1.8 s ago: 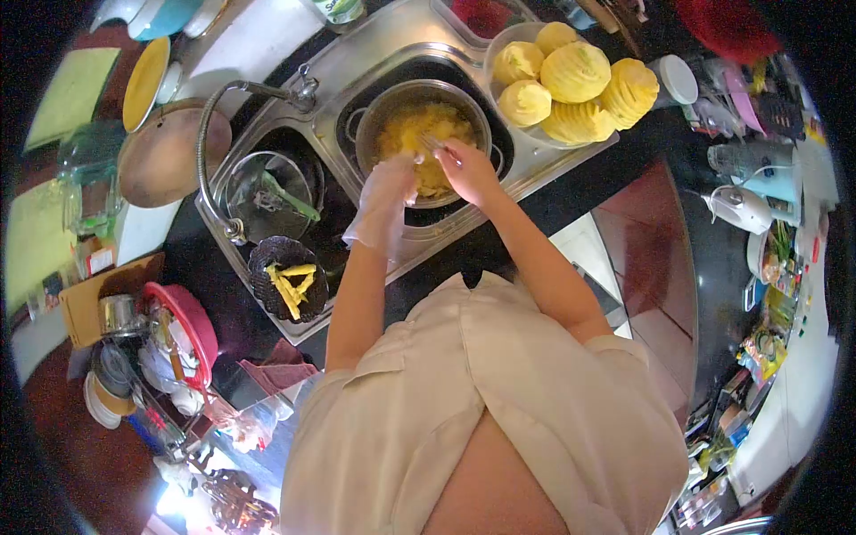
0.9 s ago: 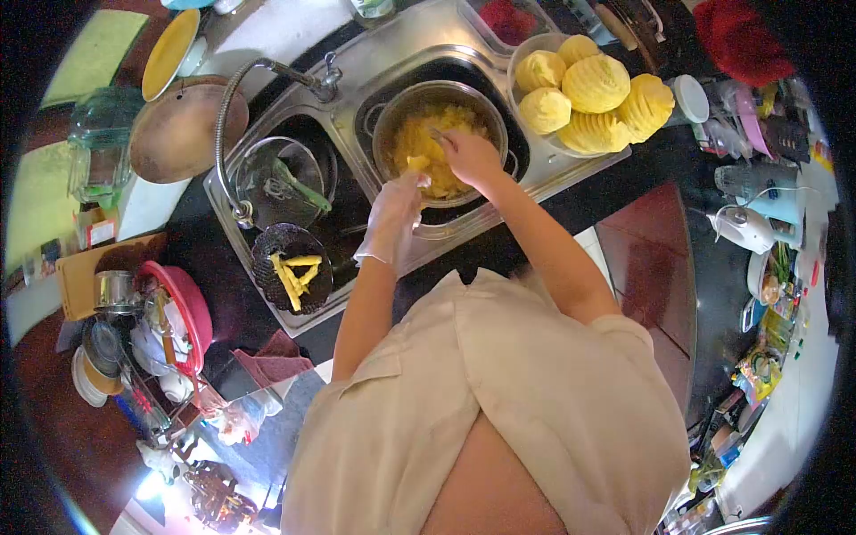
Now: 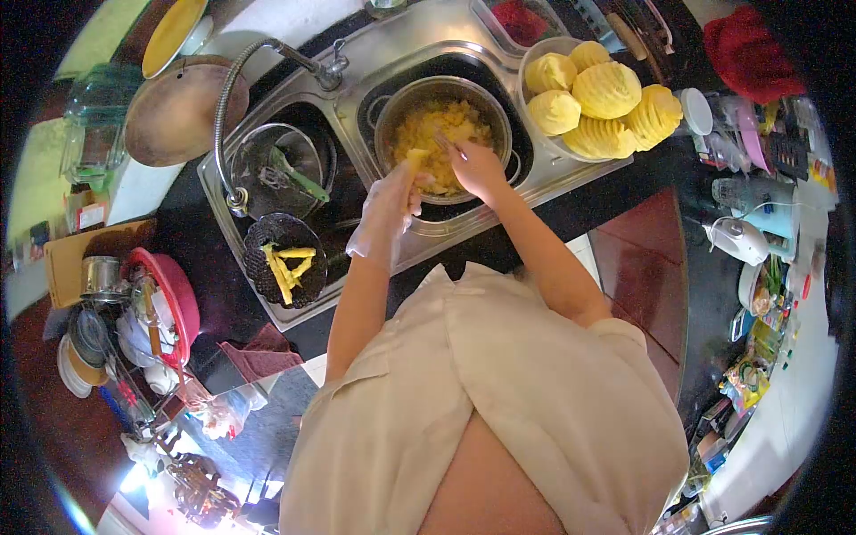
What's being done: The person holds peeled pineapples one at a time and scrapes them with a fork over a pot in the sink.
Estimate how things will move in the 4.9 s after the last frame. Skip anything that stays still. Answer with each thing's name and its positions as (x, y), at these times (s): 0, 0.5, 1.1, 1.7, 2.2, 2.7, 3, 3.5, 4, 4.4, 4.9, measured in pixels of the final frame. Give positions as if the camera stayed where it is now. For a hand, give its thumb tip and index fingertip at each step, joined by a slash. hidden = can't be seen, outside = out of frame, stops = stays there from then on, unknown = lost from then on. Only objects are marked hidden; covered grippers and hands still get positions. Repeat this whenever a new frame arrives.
metal fork: (449, 146) (449, 165) (454, 142) (443, 153) (434, 163) (449, 134) (462, 136) (452, 153) (450, 147) (470, 151) (509, 167)
thin pineapple core: (415, 162) (424, 180) (420, 169) (419, 165) (420, 164) (410, 176) (420, 165) (415, 155) (422, 161) (330, 201) (286, 249)
left hand: (407, 158)/(421, 180) (424, 164)/(431, 183) (426, 154)/(436, 169) (430, 172)/(425, 177) (421, 150)/(429, 176) (410, 159)/(426, 164) (415, 147)/(431, 160) (432, 168)/(430, 178) (423, 164)/(430, 188) (332, 212)/(339, 217) (361, 165)/(347, 159)
right hand: (450, 150)/(455, 152) (450, 169)/(455, 171) (455, 142)/(457, 146) (437, 164)/(438, 161) (438, 163)/(442, 163) (436, 137)/(438, 138) (442, 146)/(442, 151) (449, 156)/(451, 153) (446, 148)/(440, 147) (461, 152)/(463, 155) (504, 159)/(496, 169)

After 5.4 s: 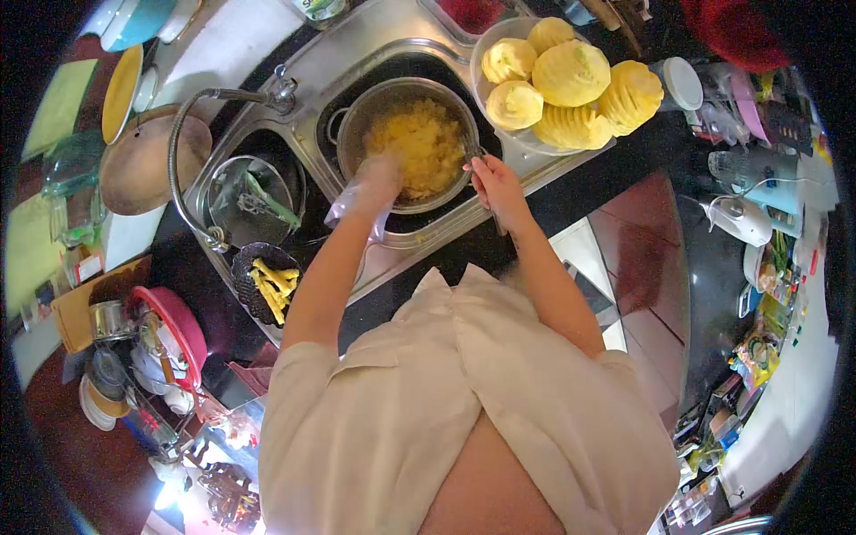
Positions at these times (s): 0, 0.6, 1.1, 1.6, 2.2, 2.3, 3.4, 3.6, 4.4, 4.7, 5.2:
metal fork: (480, 171) (483, 172) (486, 170) (483, 170) (483, 168) (484, 167) (481, 171) (478, 171) (440, 146) (470, 155) (479, 160)
left hand: (396, 171)/(392, 170) (416, 156)/(412, 156) (428, 131)/(425, 126) (409, 147)/(404, 143) (419, 150)/(416, 149) (419, 152)/(416, 150) (388, 145)/(400, 144) (396, 145)/(404, 144) (394, 150)/(404, 160) (382, 147)/(390, 153) (391, 159)/(391, 148)
right hand: (475, 162)/(467, 173) (477, 160)/(468, 172) (480, 161)/(470, 171) (480, 158)/(469, 169) (480, 157)/(471, 170) (480, 158)/(471, 170) (477, 159)/(467, 171) (478, 158)/(468, 169) (417, 157)/(422, 157) (452, 158)/(457, 162) (465, 161)/(465, 170)

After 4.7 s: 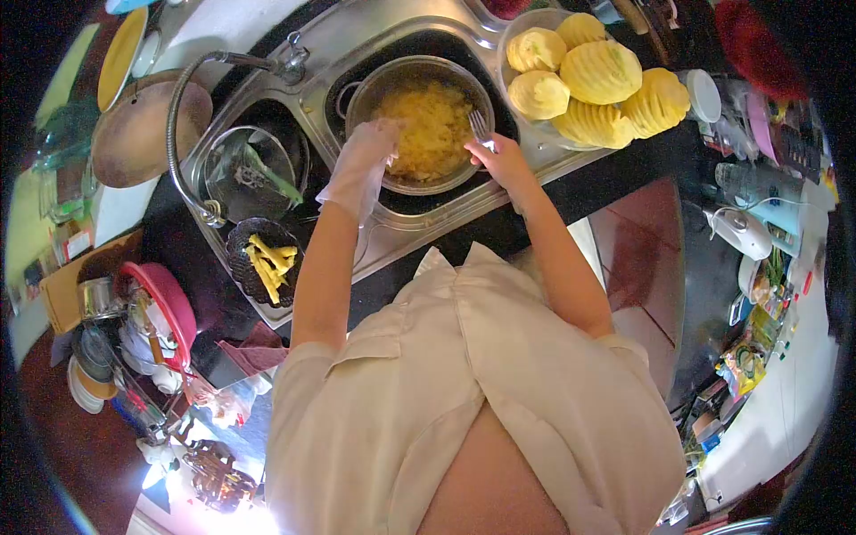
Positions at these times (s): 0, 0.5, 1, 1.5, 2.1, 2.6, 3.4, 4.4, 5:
peeled grooved pineapple piece: (657, 102) (657, 102) (657, 102) (657, 102) (657, 102) (657, 102) (657, 102) hidden (475, 32)
left hand: (396, 125)/(402, 131) (404, 138)/(404, 127) (406, 134)/(405, 143) (401, 148)/(402, 149) (394, 140)/(394, 137) (401, 133)/(398, 128) (411, 143)/(395, 143) (677, 137)/(675, 111) (466, 89)/(456, 36)
right hand: (467, 142)/(471, 146) (481, 147)/(479, 155) (482, 144)/(478, 153) (484, 144)/(479, 152) (485, 144)/(481, 152) (487, 145)/(482, 153) (483, 147)/(478, 155) (488, 143)/(492, 127) (484, 134)/(467, 144)

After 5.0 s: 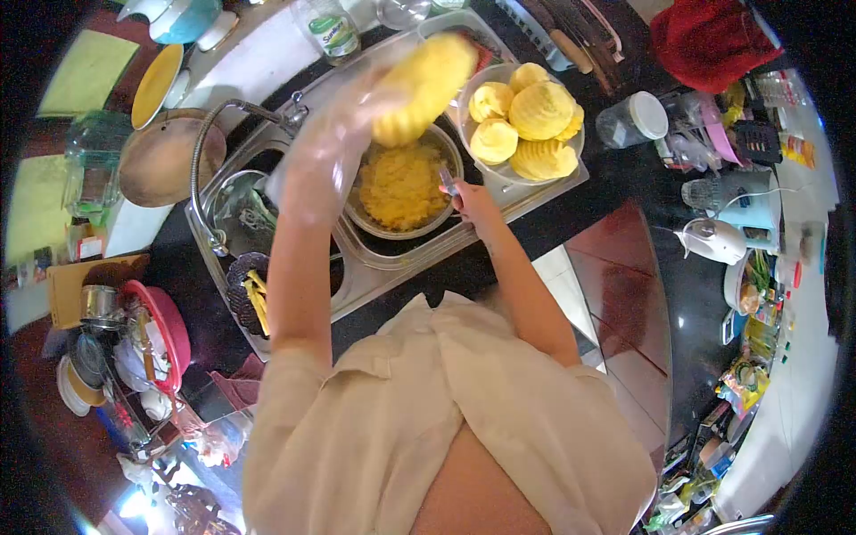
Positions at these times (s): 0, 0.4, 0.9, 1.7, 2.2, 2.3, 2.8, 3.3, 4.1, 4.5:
metal fork: (452, 190) (423, 167) (426, 166) (379, 163) (263, 277) (262, 273) (418, 157) hidden hidden (403, 189)
peeled grooved pineapple piece: (421, 88) (380, 183) (380, 185) (371, 194) (394, 188) (386, 189) (382, 186) stops
left hand: (408, 128)/(403, 92) (366, 179)/(376, 178) (376, 186)/(372, 176) (378, 193)/(367, 176) (395, 218)/(382, 190) (389, 222)/(379, 192) (366, 190)/(375, 179) (369, 178)/(368, 178) (376, 173)/(366, 171) (380, 176)/(370, 170)
right hand: (451, 180)/(439, 191) (424, 168)/(424, 166) (426, 175)/(427, 163) (381, 185)/(386, 178) (274, 279)/(273, 272) (275, 274)/(273, 268) (425, 156)/(427, 148) (419, 179)/(416, 172) (412, 194)/(403, 181) (416, 191)/(409, 182)

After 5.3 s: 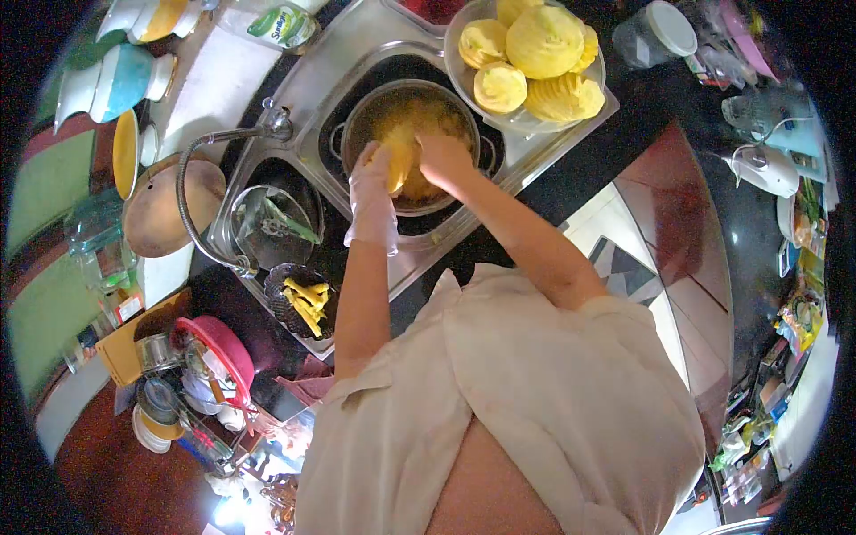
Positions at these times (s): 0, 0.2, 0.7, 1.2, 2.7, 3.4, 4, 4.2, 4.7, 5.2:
metal fork: (419, 140) (420, 142) (411, 152) (421, 126) (409, 161) (413, 156) (432, 158) (434, 131) (419, 148) (430, 134)
left hand: (385, 144)/(378, 140) (384, 149)/(376, 143) (385, 157)/(378, 146) (389, 157)/(376, 140) (390, 161)/(379, 146) (391, 158)/(379, 148) (379, 151)/(377, 143) (378, 152)/(384, 154) (380, 144)/(383, 143) (380, 155)/(381, 152)
right hand: (427, 149)/(416, 138) (431, 158)/(421, 149) (423, 157)/(414, 148) (425, 140)/(420, 137) (426, 166)/(415, 156) (424, 162)/(416, 154) (427, 155)/(423, 152) (438, 139)/(439, 138) (427, 151)/(424, 143) (432, 153)/(426, 146)

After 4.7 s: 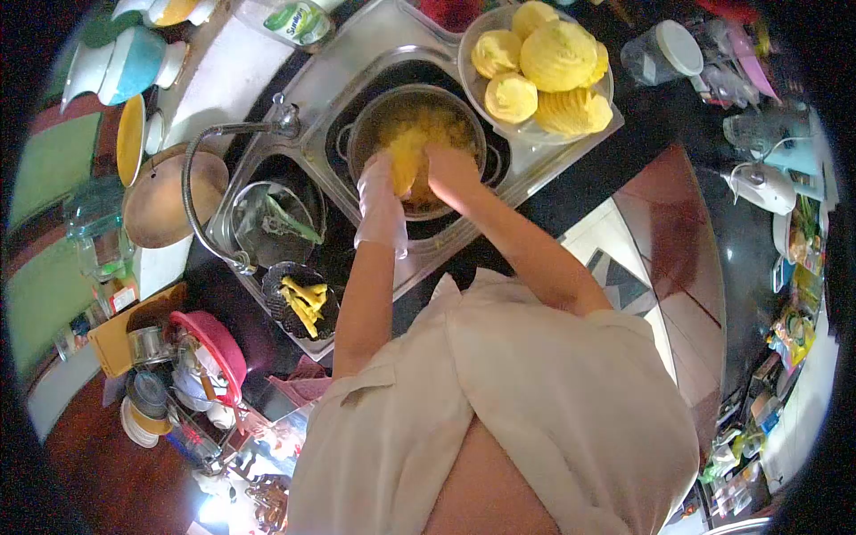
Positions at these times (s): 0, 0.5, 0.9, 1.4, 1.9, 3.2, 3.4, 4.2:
metal fork: (425, 154) (437, 140) (432, 147) (425, 155) hidden (449, 148) (440, 146) (419, 159)
right hand: (433, 157)/(430, 148) (439, 159)/(432, 152) (430, 161)/(423, 152) (437, 161)/(428, 150) (425, 156)/(425, 150) (453, 154)/(448, 145) (444, 148)/(440, 141) (432, 162)/(427, 157)

